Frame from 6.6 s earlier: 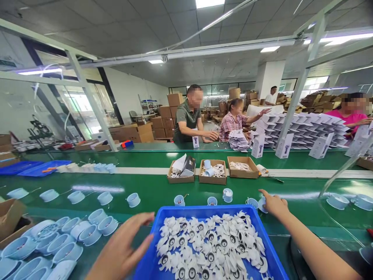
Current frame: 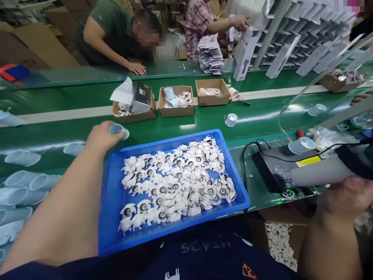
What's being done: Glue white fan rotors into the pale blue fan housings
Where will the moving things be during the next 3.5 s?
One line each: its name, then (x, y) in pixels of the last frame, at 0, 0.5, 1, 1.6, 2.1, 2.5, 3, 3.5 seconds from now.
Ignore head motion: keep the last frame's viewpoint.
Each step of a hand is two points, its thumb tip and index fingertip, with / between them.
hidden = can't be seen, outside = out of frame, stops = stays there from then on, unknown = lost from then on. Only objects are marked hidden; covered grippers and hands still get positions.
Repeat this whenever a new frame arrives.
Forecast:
white glue bottle: hidden hidden (259, 189) (273, 178) (279, 204) stops
pale blue fan housing: (118, 131) (191, 214) (208, 231) (204, 222) (153, 202) (153, 204) (170, 220) (178, 225)
white fan rotor: hidden hidden hidden hidden hidden (193, 178) (190, 202) (181, 222)
left hand: (131, 131)/(116, 126) (193, 227)/(197, 199) (227, 239)/(218, 210) (213, 234)/(208, 197) (168, 202)/(158, 188) (167, 204)/(157, 191) (179, 226)/(169, 205) (185, 220)/(182, 209)

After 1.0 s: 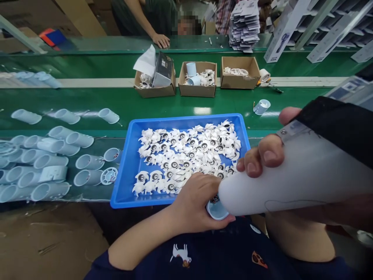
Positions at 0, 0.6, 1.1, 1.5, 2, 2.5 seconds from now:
white glue bottle: (303, 167) (318, 161) (317, 194) stops
pale blue fan housing: (217, 208) (213, 199) (166, 171) (165, 173) (180, 189) (187, 196)
white fan rotor: hidden hidden hidden (205, 158) (201, 177) (190, 193)
left hand: (236, 219)/(230, 190) (220, 212)/(221, 177) (179, 175)/(171, 160) (178, 176)/(170, 162) (187, 197)/(181, 175) (194, 193)/(193, 183)

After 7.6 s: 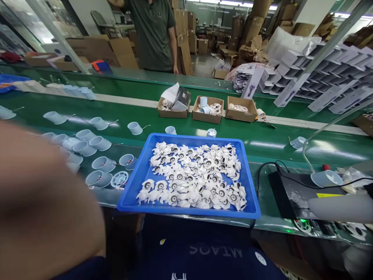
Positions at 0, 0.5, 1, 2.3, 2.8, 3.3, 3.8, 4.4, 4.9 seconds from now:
white glue bottle: (344, 208) (353, 216) (325, 206) (336, 205) stops
pale blue fan housing: (171, 131) (182, 155) (202, 199) (184, 178) (187, 176) (190, 182) (204, 198) (203, 201) (199, 195)
white fan rotor: hidden hidden hidden hidden hidden (223, 186) (221, 191) (221, 188) (202, 190)

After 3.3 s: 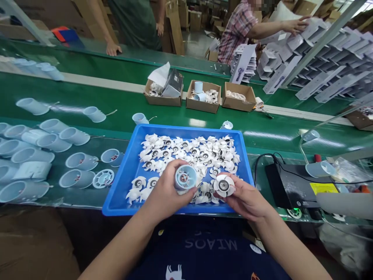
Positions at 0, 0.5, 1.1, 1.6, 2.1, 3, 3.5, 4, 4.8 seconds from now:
pale blue fan housing: (185, 178) (201, 195) (201, 198) (196, 192) (197, 199) (201, 200) (199, 197) (202, 197) (175, 172)
white fan rotor: (224, 185) (223, 191) (222, 187) (201, 190) (203, 198) (207, 206) (212, 199) (225, 191) hidden
left hand: (193, 186)/(187, 165) (208, 203)/(214, 180) (204, 202)/(213, 182) (197, 196)/(201, 177) (198, 205)/(204, 184) (201, 205)/(211, 188) (201, 200)/(208, 183) (206, 202)/(212, 184) (180, 179)/(177, 163)
right hand: (228, 185)/(217, 176) (231, 192)/(221, 184) (228, 189)/(217, 181) (208, 191)/(201, 182) (211, 204)/(203, 200) (214, 210)/(205, 199) (215, 207)/(213, 197) (232, 193)/(222, 185) (210, 104)/(208, 105)

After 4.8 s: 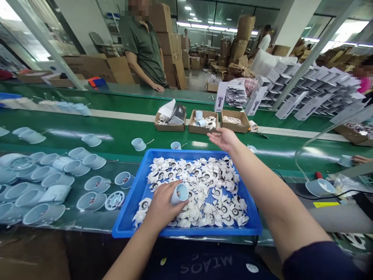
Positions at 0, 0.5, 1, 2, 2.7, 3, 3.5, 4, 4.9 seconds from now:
pale blue fan housing: (180, 194) (180, 198) (180, 199) (198, 216) (193, 237) (192, 230) (194, 220) (195, 236) (197, 219)
white fan rotor: hidden hidden hidden (202, 213) (194, 240) (193, 230) (195, 221) (196, 237) (196, 219)
left hand: (185, 200)/(182, 184) (185, 204)/(184, 185) (184, 205)/(183, 186) (199, 216)/(203, 200) (197, 237)/(191, 232) (200, 233)/(194, 215) (192, 220)/(197, 206) (198, 235)/(195, 224) (199, 221)/(199, 206)
right hand: (209, 132)/(208, 132) (196, 171)/(191, 166) (191, 175)/(194, 171) (203, 218)/(196, 214) (207, 272)/(191, 205) (201, 245)/(189, 201) (198, 227)/(185, 200) (201, 254)/(186, 209) (201, 224)/(198, 195)

